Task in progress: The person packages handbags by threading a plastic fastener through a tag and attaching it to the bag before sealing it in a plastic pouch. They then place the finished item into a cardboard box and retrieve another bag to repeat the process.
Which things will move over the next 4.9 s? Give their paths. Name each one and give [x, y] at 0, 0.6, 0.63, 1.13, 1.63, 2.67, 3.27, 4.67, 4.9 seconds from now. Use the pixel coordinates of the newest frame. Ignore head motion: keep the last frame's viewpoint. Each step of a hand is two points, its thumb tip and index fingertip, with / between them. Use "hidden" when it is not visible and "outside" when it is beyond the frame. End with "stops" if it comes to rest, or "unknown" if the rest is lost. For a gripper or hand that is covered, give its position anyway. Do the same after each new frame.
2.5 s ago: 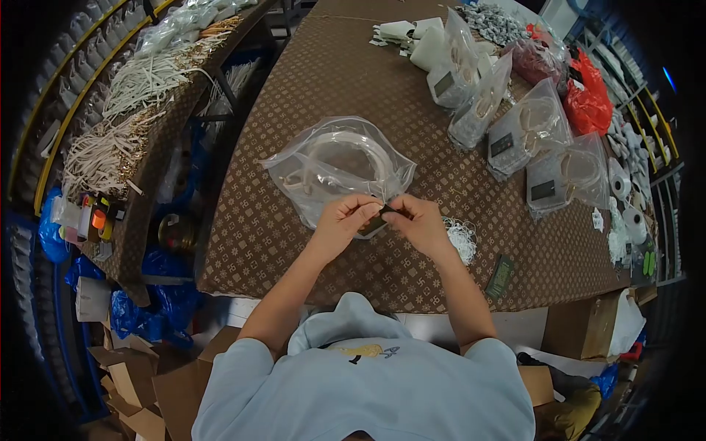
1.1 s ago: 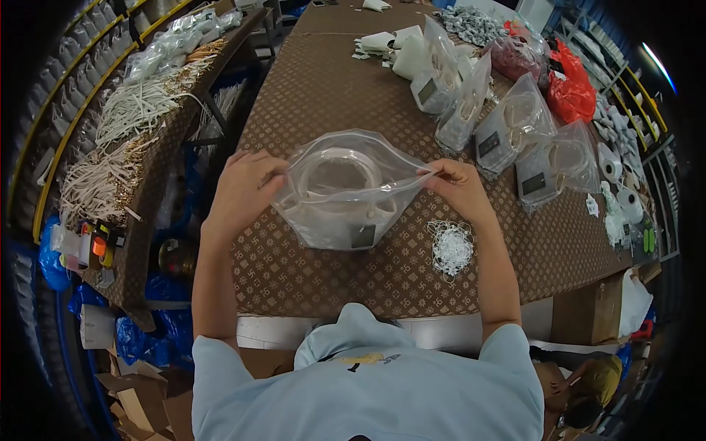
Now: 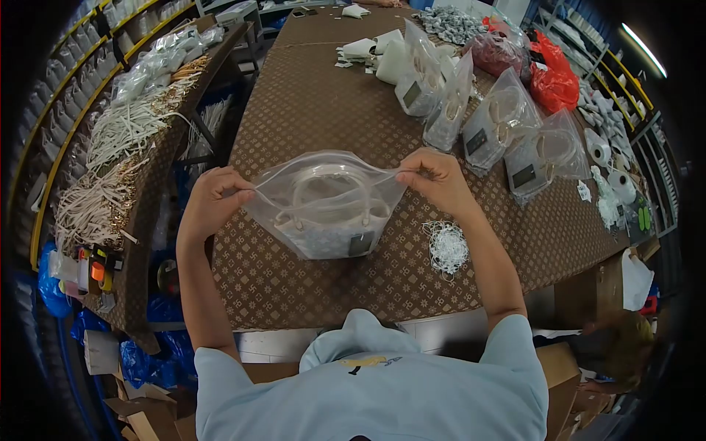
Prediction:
white handbag in clear plastic pouch: [329, 212] [361, 216] [364, 215] [340, 220] [335, 206] [555, 161] hidden hidden hidden
dark green hang tag: [361, 244] [375, 245] [376, 244] [363, 248] [365, 242] hidden hidden hidden hidden
left hand: [251, 198]/[249, 192] [397, 176]/[399, 164] [400, 175]/[400, 167] [328, 170]/[324, 167] [250, 195]/[227, 162] [188, 360]/[180, 358] [286, 421]/[283, 430] [312, 387]/[333, 397] [333, 400]/[340, 402]
right hand: [402, 178]/[403, 174] [417, 177]/[419, 172] [418, 176]/[421, 171] [424, 179]/[429, 177] [388, 224]/[397, 173] [511, 194]/[529, 185] [245, 307]/[233, 287] [218, 311]/[207, 295] [218, 312]/[208, 294]

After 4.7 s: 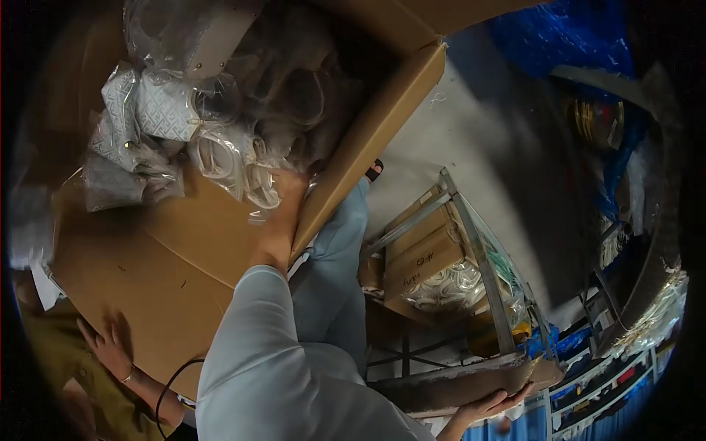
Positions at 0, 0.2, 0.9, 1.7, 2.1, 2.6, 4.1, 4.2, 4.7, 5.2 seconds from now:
white handbag in clear plastic pouch: [276, 165] [276, 153] [266, 154] outside outside outside outside outside outside outside
white handbag in clear plastic pouch: [309, 163] [312, 154] [310, 151] hidden outside outside outside outside outside outside
left hand: [311, 171]/[275, 177] [271, 181]/[262, 181] [262, 186]/[258, 186] outside outside outside outside outside outside outside
right hand: [508, 394]/[532, 386] [507, 391]/[531, 385] [506, 390]/[531, 384] outside/[535, 426] outside outside outside outside outside outside/[372, 438]

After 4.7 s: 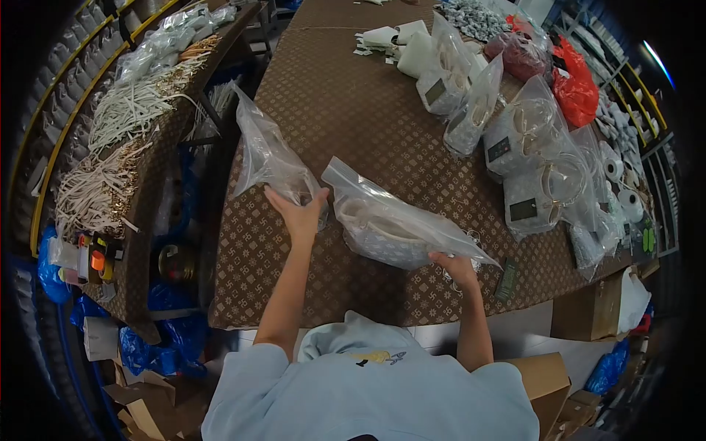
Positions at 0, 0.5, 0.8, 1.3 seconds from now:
white handbag in clear plastic pouch: [395, 229] [387, 225] [400, 232] [380, 248]
white handbag in clear plastic pouch: [276, 163] [266, 138] stops
left hand: [319, 190]/[265, 185] [269, 165]/[230, 150] [371, 202]/[375, 180] [337, 201]/[339, 194]
right hand: [432, 254]/[440, 233] [431, 250]/[438, 228] [475, 230]/[478, 209] [442, 233]/[442, 209]

